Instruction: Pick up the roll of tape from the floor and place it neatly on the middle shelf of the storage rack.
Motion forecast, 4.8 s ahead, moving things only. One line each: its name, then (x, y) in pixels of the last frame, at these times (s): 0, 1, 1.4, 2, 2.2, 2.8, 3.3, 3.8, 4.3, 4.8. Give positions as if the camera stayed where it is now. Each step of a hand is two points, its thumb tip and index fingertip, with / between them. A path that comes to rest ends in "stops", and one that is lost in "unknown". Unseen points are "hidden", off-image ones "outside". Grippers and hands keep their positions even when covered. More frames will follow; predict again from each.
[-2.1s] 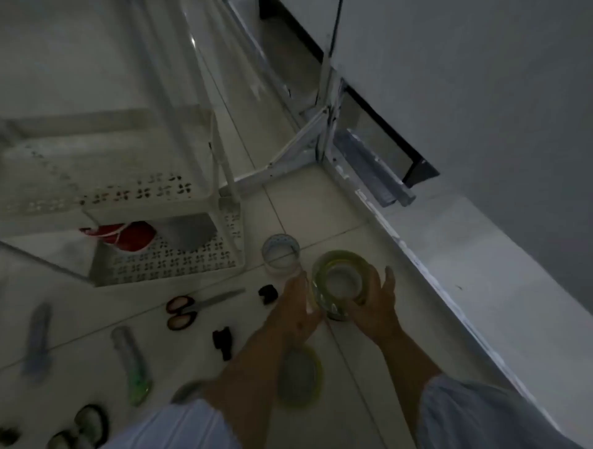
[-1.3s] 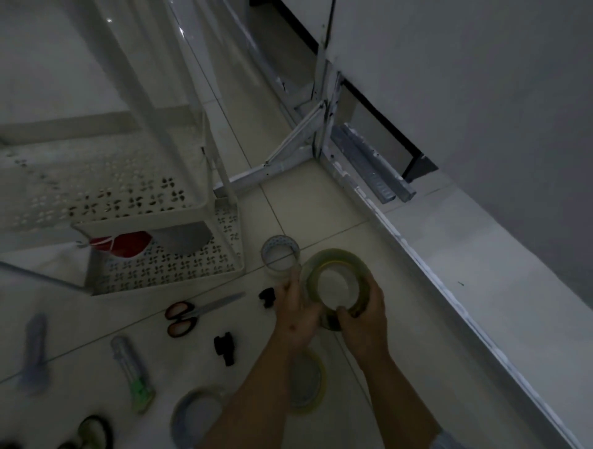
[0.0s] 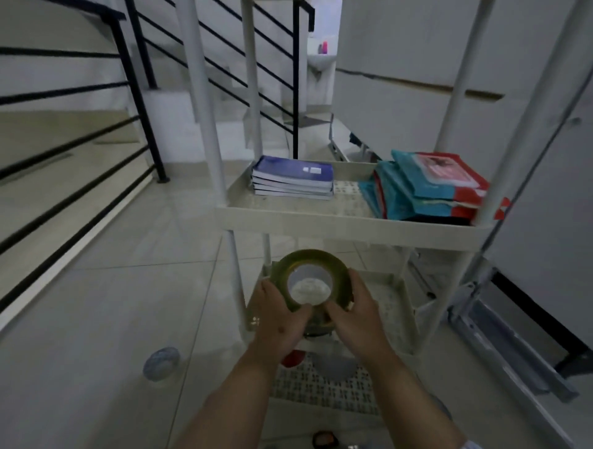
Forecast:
yellow and black striped tape roll: (310, 286) (294, 283) (290, 286) stops
thick yellowish packing tape roll: outside outside outside outside outside outside outside (394, 441) (355, 294) (333, 279)
left hand: (313, 303)/(288, 280) (307, 299)/(283, 267) (287, 306)/(291, 279) (321, 382)/(312, 338) (358, 441)/(351, 391) outside outside outside/(373, 419) (374, 349)/(348, 295) (332, 320)/(320, 275)
right hand: (319, 290)/(325, 268) (292, 304)/(311, 282) (304, 307)/(308, 279) (364, 388)/(356, 364) (403, 438)/(396, 417) outside outside outside/(427, 424) (358, 304)/(374, 273) (332, 289)/(340, 266)

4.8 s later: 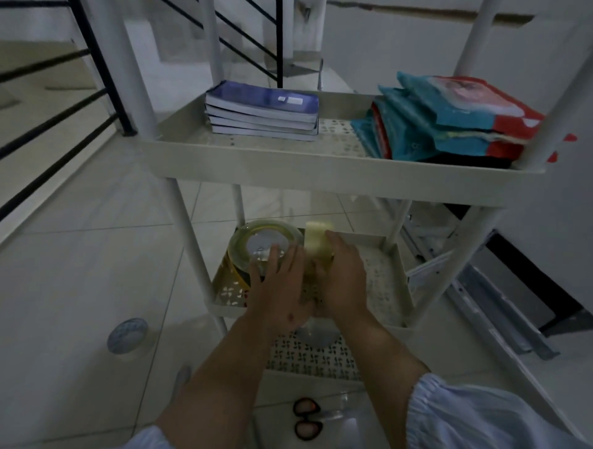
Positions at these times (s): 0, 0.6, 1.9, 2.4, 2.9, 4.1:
yellowish packing tape roll: outside outside outside outside (180, 418) (361, 253)
left hand: (315, 290)/(302, 239) (315, 287)/(301, 243) outside outside outside/(154, 425) (341, 303)/(328, 254)
right hand: (316, 256)/(326, 229) (325, 263)/(334, 224) outside outside (192, 444)/(193, 395) (372, 267)/(383, 232)

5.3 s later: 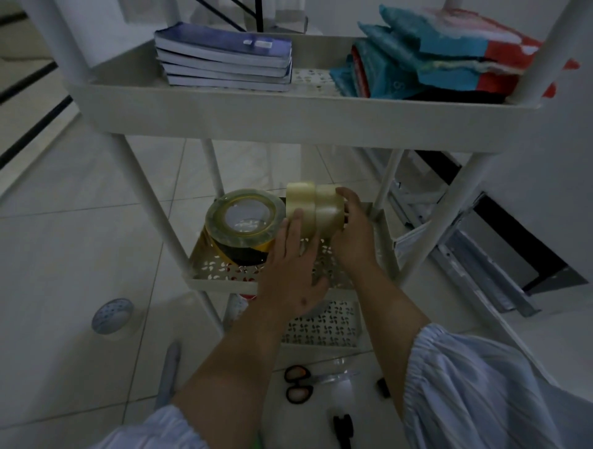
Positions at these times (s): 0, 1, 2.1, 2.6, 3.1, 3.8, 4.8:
pale clear packing tape roll: outside outside (331, 396) (375, 242) (377, 198) (357, 210) (359, 221)
left hand: (327, 270)/(317, 224) (296, 381)/(272, 335) (335, 428)/(329, 379) (355, 279)/(364, 224) (323, 265)/(325, 213) (322, 265)/(324, 210) (326, 292)/(319, 247)
right hand: (340, 220)/(333, 189) (341, 355)/(341, 313) (343, 427)/(350, 375) (367, 277)/(378, 226) (365, 221)/(377, 184) (350, 234)/(354, 193) (345, 287)/(339, 243)

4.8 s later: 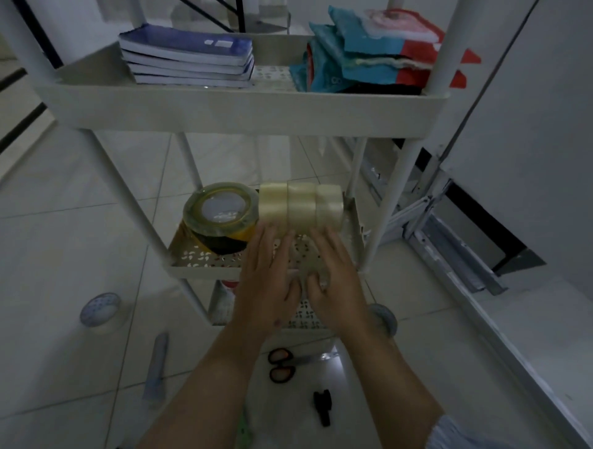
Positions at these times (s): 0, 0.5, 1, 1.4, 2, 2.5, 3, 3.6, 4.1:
thin clear tape roll with patterned core: (382, 321) (382, 321) (381, 324) (391, 333) (306, 299) (278, 236) (278, 241) (264, 245) (261, 243)
left hand: (294, 272)/(288, 231) (376, 358)/(368, 318) (393, 343)/(372, 320) (398, 355)/(371, 321) (308, 312)/(278, 270) (274, 246)/(260, 215) (267, 252)/(258, 219) (254, 259)/(240, 233) (151, 338)/(129, 307)
right hand: (311, 267)/(306, 226) (391, 346)/(387, 316) (385, 334)/(389, 315) (403, 355)/(396, 322) (320, 326)/(329, 277) (283, 247)/(289, 216) (284, 257)/(288, 226) (272, 259)/(286, 226) (180, 332)/(183, 292)

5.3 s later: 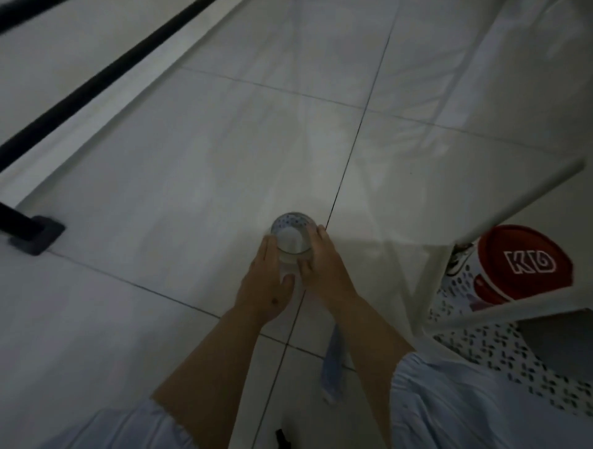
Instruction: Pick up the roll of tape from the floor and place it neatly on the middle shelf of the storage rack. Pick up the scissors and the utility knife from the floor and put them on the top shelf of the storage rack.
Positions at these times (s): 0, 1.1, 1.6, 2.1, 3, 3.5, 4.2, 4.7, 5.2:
thin clear tape roll with patterned core: (294, 237) hidden hidden outside outside stops

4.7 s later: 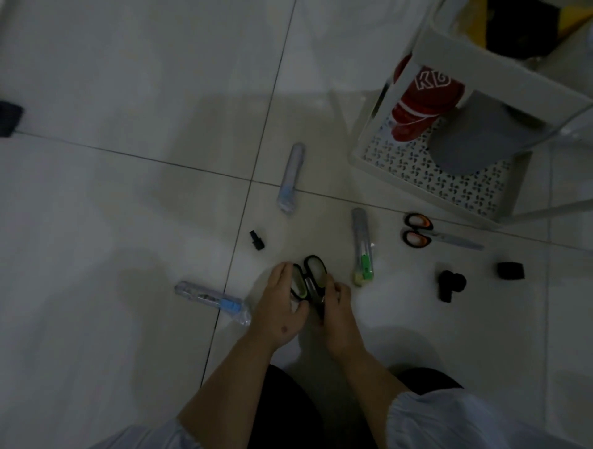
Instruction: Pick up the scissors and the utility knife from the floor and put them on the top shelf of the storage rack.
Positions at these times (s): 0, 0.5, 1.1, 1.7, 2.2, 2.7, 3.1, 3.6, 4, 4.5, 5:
large black and green scissors: (313, 289) (385, 253) hidden hidden hidden hidden hidden hidden hidden hidden hidden
left hand: (306, 294)/(290, 258) (338, 251)/(319, 186) unknown
right hand: (312, 288)/(321, 276) (361, 262)/(368, 199) unknown

